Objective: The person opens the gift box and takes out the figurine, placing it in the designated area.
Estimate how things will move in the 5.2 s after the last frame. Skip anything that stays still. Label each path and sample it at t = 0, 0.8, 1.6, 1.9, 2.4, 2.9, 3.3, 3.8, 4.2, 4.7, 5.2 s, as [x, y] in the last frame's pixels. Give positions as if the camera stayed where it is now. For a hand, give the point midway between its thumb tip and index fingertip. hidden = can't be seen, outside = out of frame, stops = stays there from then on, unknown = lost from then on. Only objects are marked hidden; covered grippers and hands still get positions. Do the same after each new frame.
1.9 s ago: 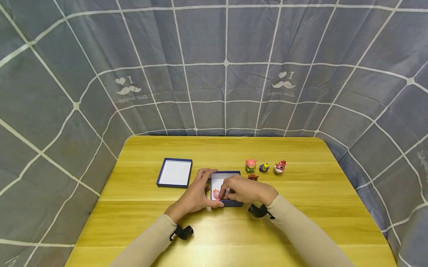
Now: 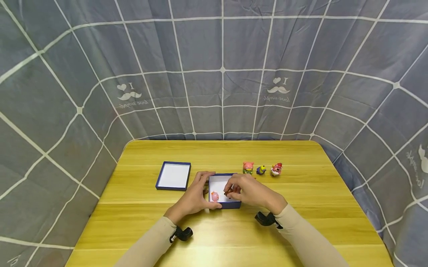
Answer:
small brown animal figurine: [227, 194] [231, 193] [234, 190] [239, 189] [243, 186] [248, 184] [253, 183] [257, 184] [260, 184] stops
right hand: [225, 196] [229, 195] [234, 192] [236, 190] [239, 185] [245, 184] [250, 181] [255, 184] [257, 184] [261, 184] [262, 184]

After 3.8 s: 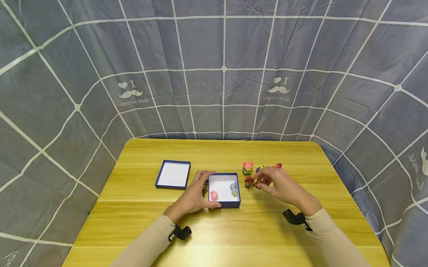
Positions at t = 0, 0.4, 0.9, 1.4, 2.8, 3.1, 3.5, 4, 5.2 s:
right hand: [254, 183] [257, 183] [260, 184] [261, 184] [258, 183] [259, 183] [260, 179] [254, 178] [219, 188]

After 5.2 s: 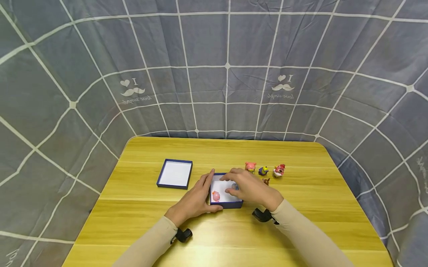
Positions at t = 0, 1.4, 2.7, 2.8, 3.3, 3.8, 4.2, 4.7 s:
round light pink figurine with orange tip: [216, 196] [218, 193] [221, 186] [222, 185] [223, 183] [225, 183] [226, 184] [229, 183]
right hand: [221, 187] [217, 194] [219, 188] [218, 187] [220, 185] [223, 185] stops

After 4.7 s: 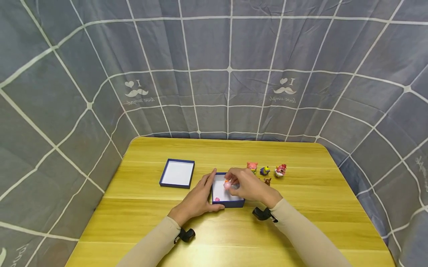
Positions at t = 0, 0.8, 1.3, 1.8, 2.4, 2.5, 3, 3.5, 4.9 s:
round light pink figurine with orange tip: [228, 185] [237, 184] [243, 183] [250, 184] [267, 187] [270, 187] [281, 186] stops
right hand: [224, 185] [233, 185] [239, 184] [246, 185] [263, 188] [266, 187] [276, 185] stops

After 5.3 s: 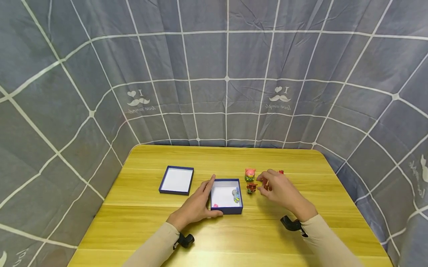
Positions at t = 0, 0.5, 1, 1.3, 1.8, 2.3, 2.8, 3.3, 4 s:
right hand: [256, 185] [238, 187] [224, 191] [216, 197] [214, 200] [213, 204] stops

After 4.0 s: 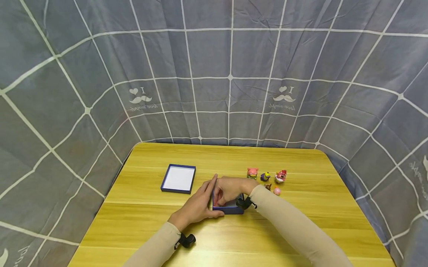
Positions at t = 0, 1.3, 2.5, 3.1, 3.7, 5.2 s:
tiny bright pink figurine: [218, 204] [220, 197] [225, 190] [230, 190] [240, 195] [254, 200]
right hand: [215, 207] [217, 197] [220, 191] [226, 193] [236, 197] [250, 204]

